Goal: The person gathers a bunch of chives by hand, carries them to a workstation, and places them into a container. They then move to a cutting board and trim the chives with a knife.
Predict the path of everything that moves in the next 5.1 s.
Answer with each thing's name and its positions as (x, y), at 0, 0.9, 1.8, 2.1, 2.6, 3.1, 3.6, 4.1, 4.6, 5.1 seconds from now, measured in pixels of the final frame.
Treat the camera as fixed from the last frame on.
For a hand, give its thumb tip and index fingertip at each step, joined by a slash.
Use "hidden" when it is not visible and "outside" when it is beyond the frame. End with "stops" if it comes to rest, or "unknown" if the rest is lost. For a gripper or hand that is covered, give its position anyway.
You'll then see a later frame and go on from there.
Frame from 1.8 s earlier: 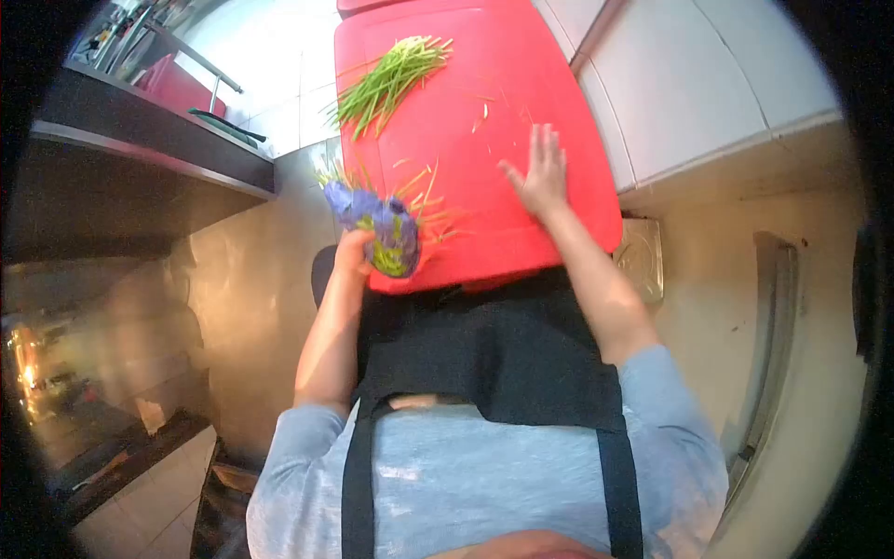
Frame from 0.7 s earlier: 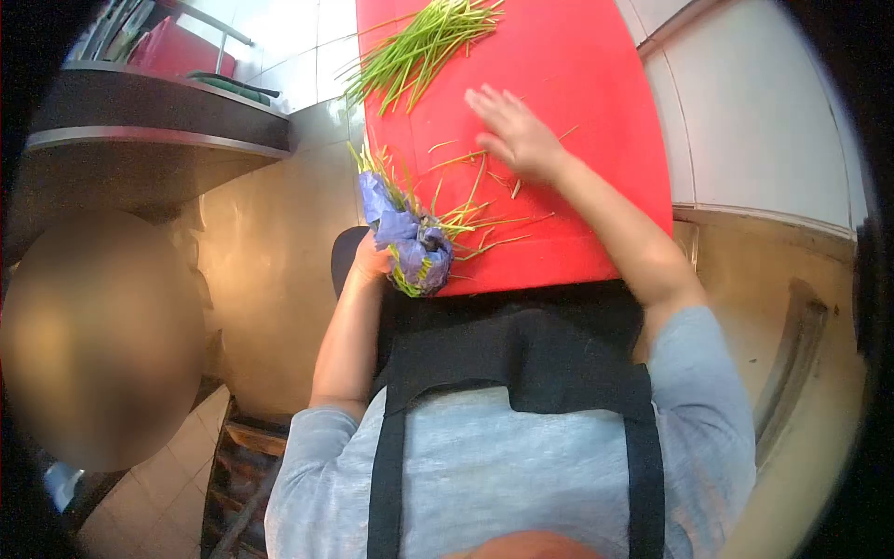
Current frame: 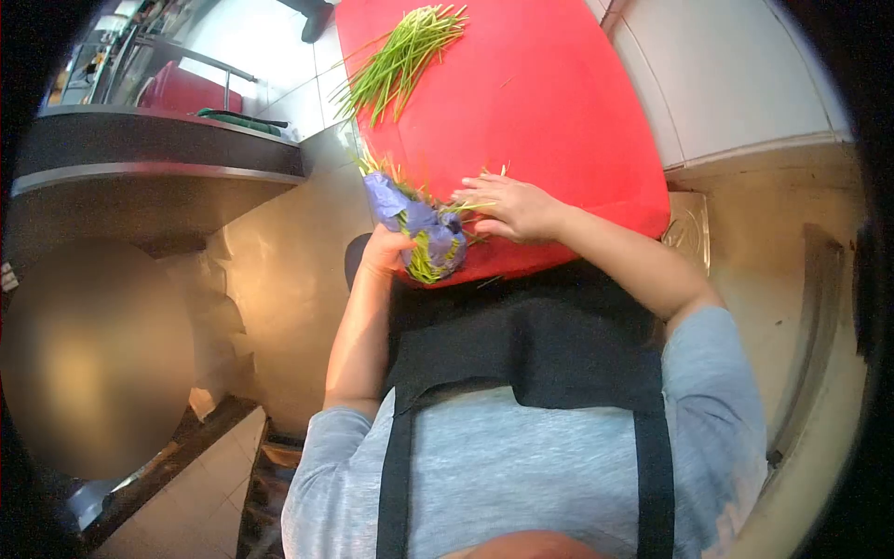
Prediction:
purple wrapper with chive scraps: (418, 225) (433, 213) (375, 241) (391, 258) (405, 230) (392, 236) (369, 237) (343, 244) stops
left hand: (419, 241)/(425, 201) (443, 220)/(445, 186) (359, 249)/(367, 207) (394, 256)/(389, 217) (412, 218)/(403, 200) (410, 227)/(399, 204) (368, 237)/(364, 214) (341, 246)/(336, 224) stops
right hand: (487, 225)/(463, 189) (459, 196)/(447, 188) (463, 194)/(460, 164) (477, 196)/(479, 194) (451, 193)/(441, 182) (423, 245)/(398, 203) (530, 168)/(526, 160) (512, 175)/(507, 162) (464, 236)/(448, 220) (499, 213)/(482, 196)

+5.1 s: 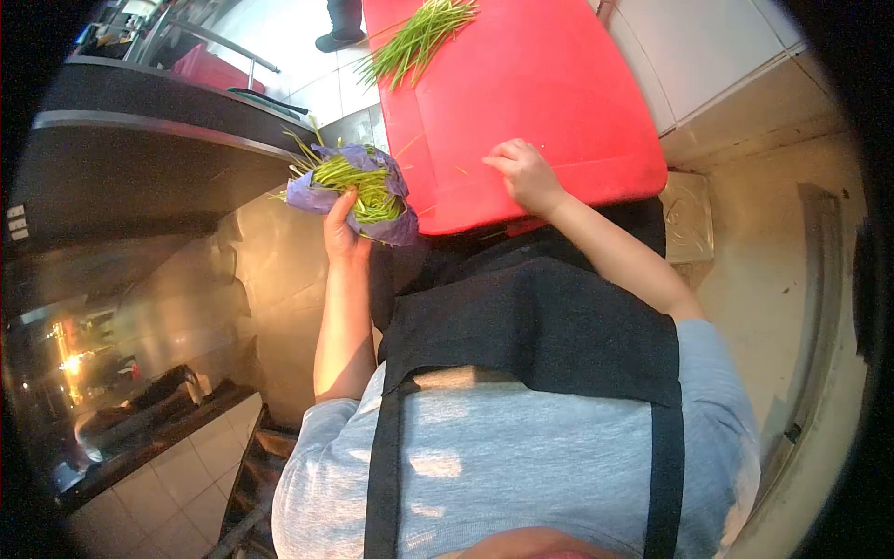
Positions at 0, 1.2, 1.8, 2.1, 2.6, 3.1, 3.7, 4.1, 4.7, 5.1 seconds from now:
purple wrapper with chive scraps: (355, 190) (356, 189) (364, 198) (369, 194) (362, 196) (349, 202) (362, 195) (367, 204) (392, 217) (500, 347)
left hand: (349, 191)/(348, 172) (350, 192)/(351, 172) (368, 191)/(360, 172) (364, 186)/(366, 171) (361, 192)/(358, 177) (360, 198)/(352, 178) (354, 195)/(367, 178) (358, 207)/(369, 186) (386, 218)/(371, 205) (503, 353)/(472, 340)
right hand: (501, 175)/(486, 160) (509, 179)/(510, 168) (382, 181)/(386, 173) (416, 138)/(408, 127) (492, 165)/(496, 157) (359, 195)/(354, 188) (492, 208)/(492, 186) (535, 219)/(536, 208) (603, 189)/(598, 189) (573, 114)/(568, 116)

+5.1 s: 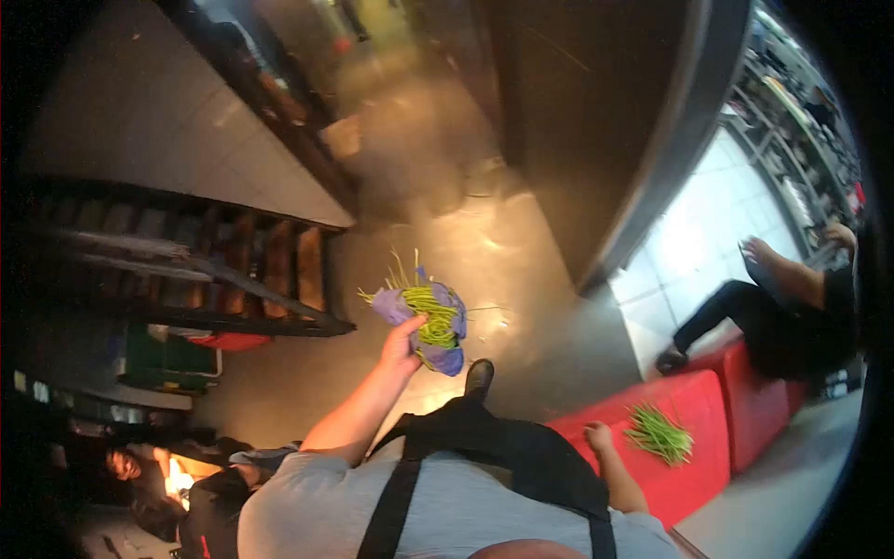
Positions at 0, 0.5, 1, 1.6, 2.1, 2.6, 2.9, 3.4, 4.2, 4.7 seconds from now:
purple wrapper with chive scraps: (425, 319) (352, 253) (384, 136) (401, 81) (372, 67) (327, 78) (316, 76) (285, 73) (276, 89) (272, 96)
left hand: (423, 317)/(429, 305) (347, 248)/(351, 243) (381, 127)/(386, 126) (397, 73)/(403, 74) (369, 61)/(371, 65) (326, 77)/(325, 78) (316, 74)/(315, 75) (284, 71)/(282, 74) unknown
right hand: (584, 428)/(583, 425) (506, 307)/(508, 314) (448, 134)/(452, 138) (413, 58)/(420, 58) (427, 22)/(433, 24) (427, 44)/(429, 46) (430, 77)/(430, 76) (362, 48)/(363, 48) unknown

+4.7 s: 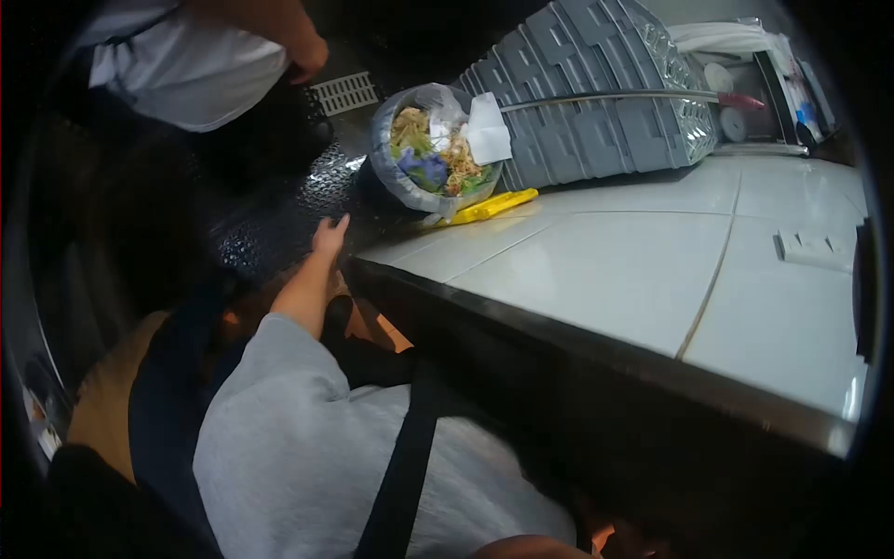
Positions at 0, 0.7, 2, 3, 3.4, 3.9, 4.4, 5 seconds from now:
left hand: (351, 220)/(328, 219) (330, 465)/(322, 456) outside unknown
right hand: (688, 489)/(714, 498) (685, 549)/(712, 553) (246, 516)/(243, 508) unknown

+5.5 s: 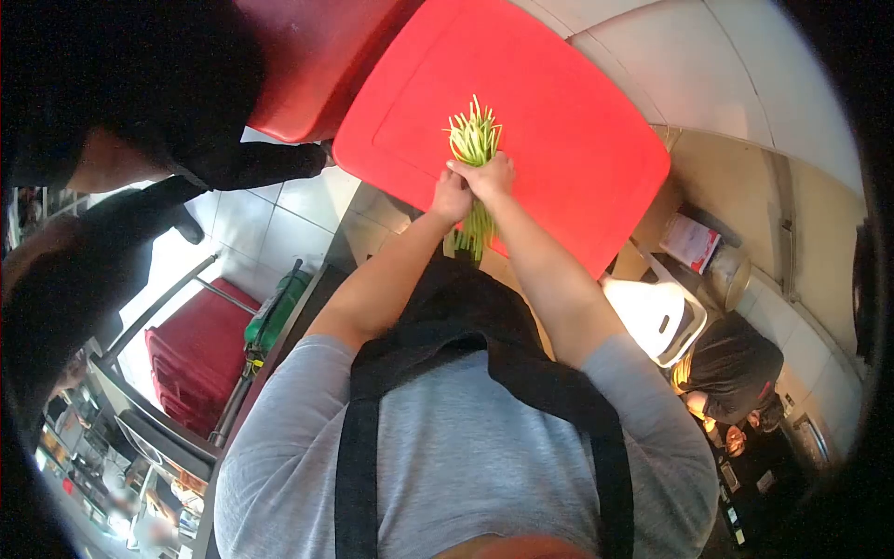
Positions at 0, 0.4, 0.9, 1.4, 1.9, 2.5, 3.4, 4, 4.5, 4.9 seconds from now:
bunch of green chives: (475, 175) (492, 176) (516, 188) (618, 305) (637, 324) (631, 334) (506, 418) (320, 461) (165, 425) (117, 435)
left hand: (471, 186)/(466, 169) (489, 204)/(494, 179) (501, 194)/(502, 182) (632, 300)/(622, 275) (658, 328)/(657, 308) (656, 339)/(655, 319) (538, 406)/(522, 396) (323, 456)/(303, 444) (158, 418)/(144, 400) (99, 422)/(94, 414)
right hand: (454, 165)/(493, 158) (485, 165)/(499, 165) (511, 171)/(510, 171) (623, 301)/(611, 298) (626, 343)/(619, 337) (718, 327)/(712, 286) (556, 444)/(564, 429) (278, 462)/(274, 453) (85, 456)/(87, 448) (75, 457)/(84, 454)

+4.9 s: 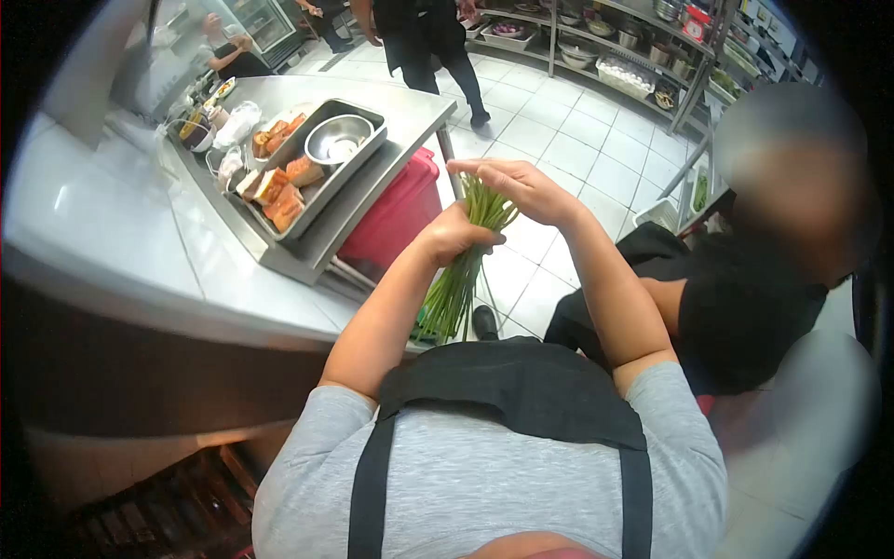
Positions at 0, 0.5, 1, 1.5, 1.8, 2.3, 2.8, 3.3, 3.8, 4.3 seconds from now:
bunch of green chives: (467, 245) (444, 120) (466, 50) (497, 10) (477, 2) outside outside outside outside outside
left hand: (500, 239)/(500, 216) (463, 114)/(472, 104) (486, 43)/(484, 40) (512, 4)/outside outside outside outside outside outside outside
right hand: (494, 158)/(468, 150) (442, 93)/(426, 79) outside outside outside outside outside outside outside outside

